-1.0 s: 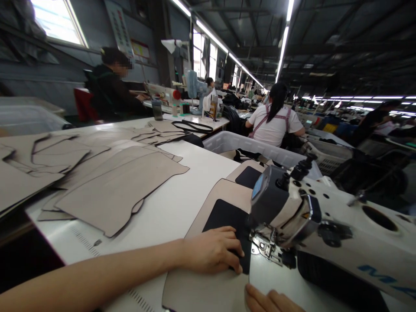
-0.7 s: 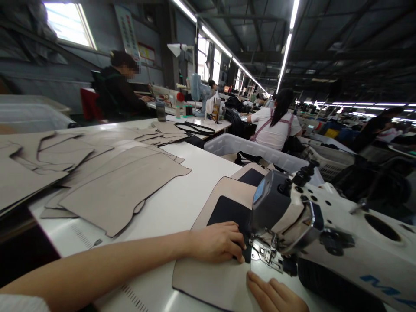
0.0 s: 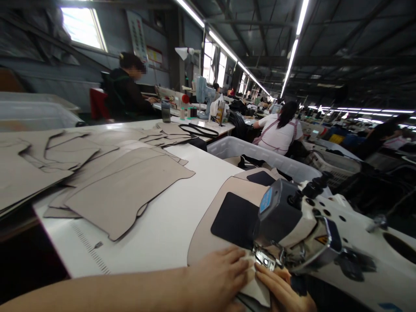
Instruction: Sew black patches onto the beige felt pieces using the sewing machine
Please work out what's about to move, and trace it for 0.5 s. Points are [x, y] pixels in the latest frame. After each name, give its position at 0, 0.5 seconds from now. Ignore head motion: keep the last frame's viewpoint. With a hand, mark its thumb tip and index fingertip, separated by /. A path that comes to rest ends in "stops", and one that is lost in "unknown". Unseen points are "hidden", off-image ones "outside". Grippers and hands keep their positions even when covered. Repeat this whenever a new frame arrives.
beige felt piece: [221, 238] [229, 229]
left hand: [248, 306]/[257, 274] [246, 277]/[254, 277]

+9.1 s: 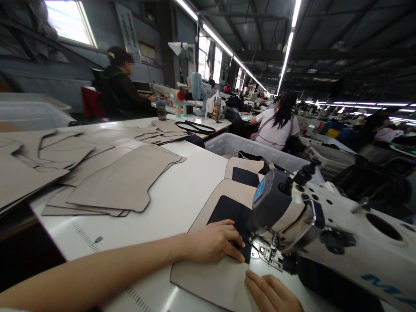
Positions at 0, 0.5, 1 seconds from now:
beige felt piece: [214, 243] [224, 225] [222, 228]
black patch: [231, 217] [232, 208] [233, 210]
left hand: [232, 251]/[245, 263] [239, 240]/[251, 244] [242, 275]/[253, 267]
right hand: [266, 293]/[248, 281] [278, 280]/[253, 256] [269, 273]/[254, 261]

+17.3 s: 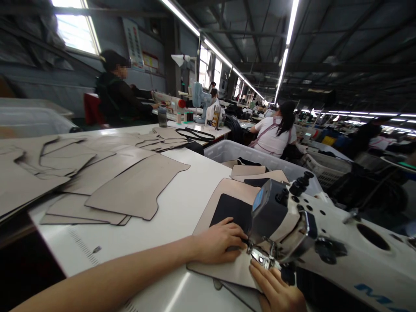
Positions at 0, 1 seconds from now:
left hand: [241, 259]/[248, 254] [241, 272]/[250, 271]

